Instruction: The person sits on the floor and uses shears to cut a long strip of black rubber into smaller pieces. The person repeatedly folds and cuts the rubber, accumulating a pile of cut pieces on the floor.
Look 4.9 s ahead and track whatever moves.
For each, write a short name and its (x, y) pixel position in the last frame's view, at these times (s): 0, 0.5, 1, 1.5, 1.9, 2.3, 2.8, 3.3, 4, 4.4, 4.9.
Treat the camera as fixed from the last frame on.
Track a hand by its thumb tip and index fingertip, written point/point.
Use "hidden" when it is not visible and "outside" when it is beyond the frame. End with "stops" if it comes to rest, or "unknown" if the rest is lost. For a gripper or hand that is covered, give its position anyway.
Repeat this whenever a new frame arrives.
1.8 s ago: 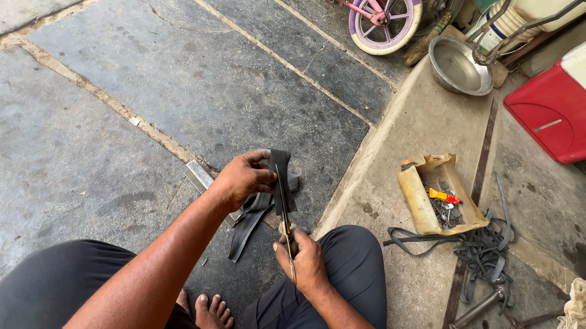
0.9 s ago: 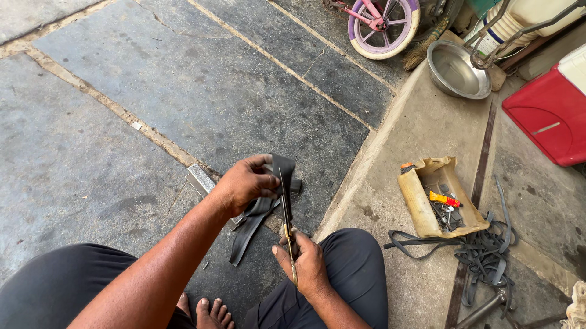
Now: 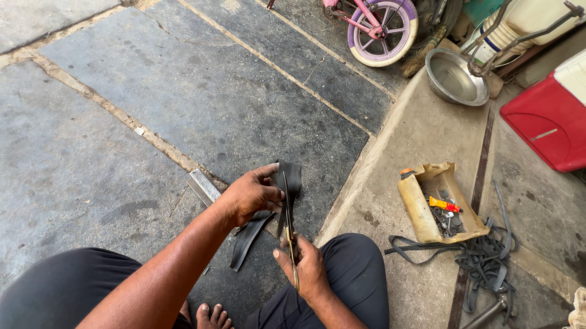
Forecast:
left hand: (281, 195)/(279, 167) (276, 191)/(286, 174) (280, 197)/(286, 176) (276, 181)/(283, 173) (275, 180)/(281, 165) (280, 192)/(284, 167) (278, 185)/(283, 167) (278, 185)/(282, 166) (278, 181)/(284, 163) (283, 194)/(286, 165) (280, 193)/(288, 174)

